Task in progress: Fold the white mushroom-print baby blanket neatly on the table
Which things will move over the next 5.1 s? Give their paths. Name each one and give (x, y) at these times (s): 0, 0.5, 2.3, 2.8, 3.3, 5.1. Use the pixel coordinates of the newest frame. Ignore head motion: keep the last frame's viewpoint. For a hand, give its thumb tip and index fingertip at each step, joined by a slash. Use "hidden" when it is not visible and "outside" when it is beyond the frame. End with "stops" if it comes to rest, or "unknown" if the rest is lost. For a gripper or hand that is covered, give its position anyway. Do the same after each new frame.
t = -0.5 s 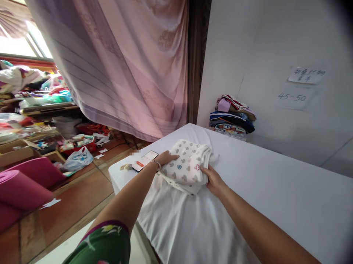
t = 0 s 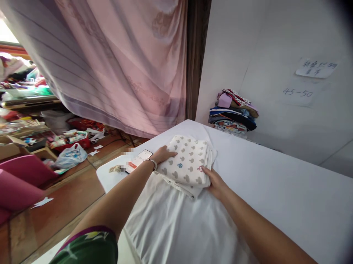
white mushroom-print baby blanket: (186, 159) (184, 156) (288, 255) (283, 250) (285, 260) outside
left hand: (176, 154)/(169, 149) (175, 150)/(167, 147) (191, 167)/(196, 160) (198, 166)/(201, 158) (202, 156)/(204, 152) (242, 201)/(245, 205)
right hand: (202, 169)/(202, 162) (204, 171)/(206, 166) outside/(341, 261) outside/(325, 249) outside/(330, 255) unknown

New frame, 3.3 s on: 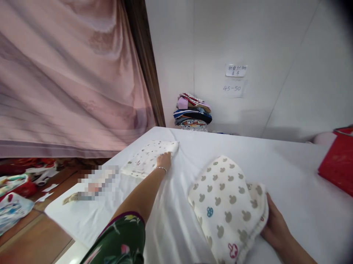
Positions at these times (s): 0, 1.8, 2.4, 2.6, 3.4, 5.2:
white mushroom-print baby blanket: (227, 208) (261, 204) (252, 217) (252, 217) (244, 215) hidden
left hand: (166, 156)/(168, 152) (191, 179)/(194, 181) (198, 188)/(192, 181) (196, 187)/(192, 179) (202, 219)/(214, 219) unknown
right hand: (261, 194)/(248, 191) outside (320, 219)/(333, 209) (309, 202)/(323, 194) (276, 250)/(265, 212) unknown

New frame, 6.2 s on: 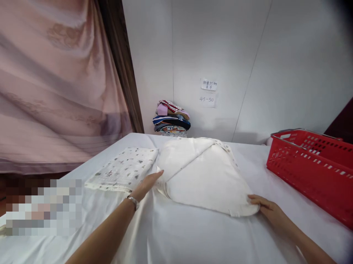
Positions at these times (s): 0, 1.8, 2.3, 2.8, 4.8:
white mushroom-print baby blanket: (203, 176) (206, 175) (211, 181) (208, 205) (202, 153)
right hand: (256, 205)/(250, 203) (243, 181)/(241, 183) unknown

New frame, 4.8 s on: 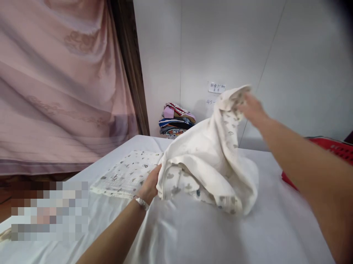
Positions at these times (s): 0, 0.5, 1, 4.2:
white mushroom-print baby blanket: (212, 161) (194, 176) (199, 167) (230, 198)
left hand: (167, 165)/(171, 166) (162, 180)/(166, 182) (167, 184)/(169, 186) (233, 247)/(229, 242)
right hand: (249, 103)/(243, 104) (238, 185)/(241, 178) unknown

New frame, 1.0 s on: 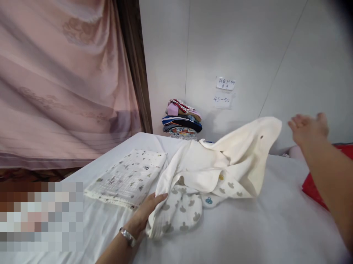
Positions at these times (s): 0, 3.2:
white mushroom-print baby blanket: (207, 175) (248, 219)
left hand: (169, 194)/(171, 195) outside

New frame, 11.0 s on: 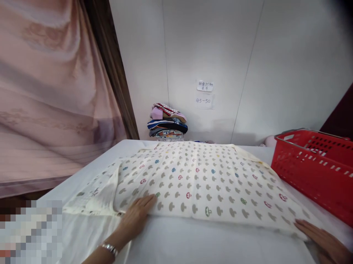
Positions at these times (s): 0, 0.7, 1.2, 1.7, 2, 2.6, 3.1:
white mushroom-print baby blanket: (200, 180) (196, 198) (194, 210) (183, 206) (189, 207) (187, 211) (185, 222)

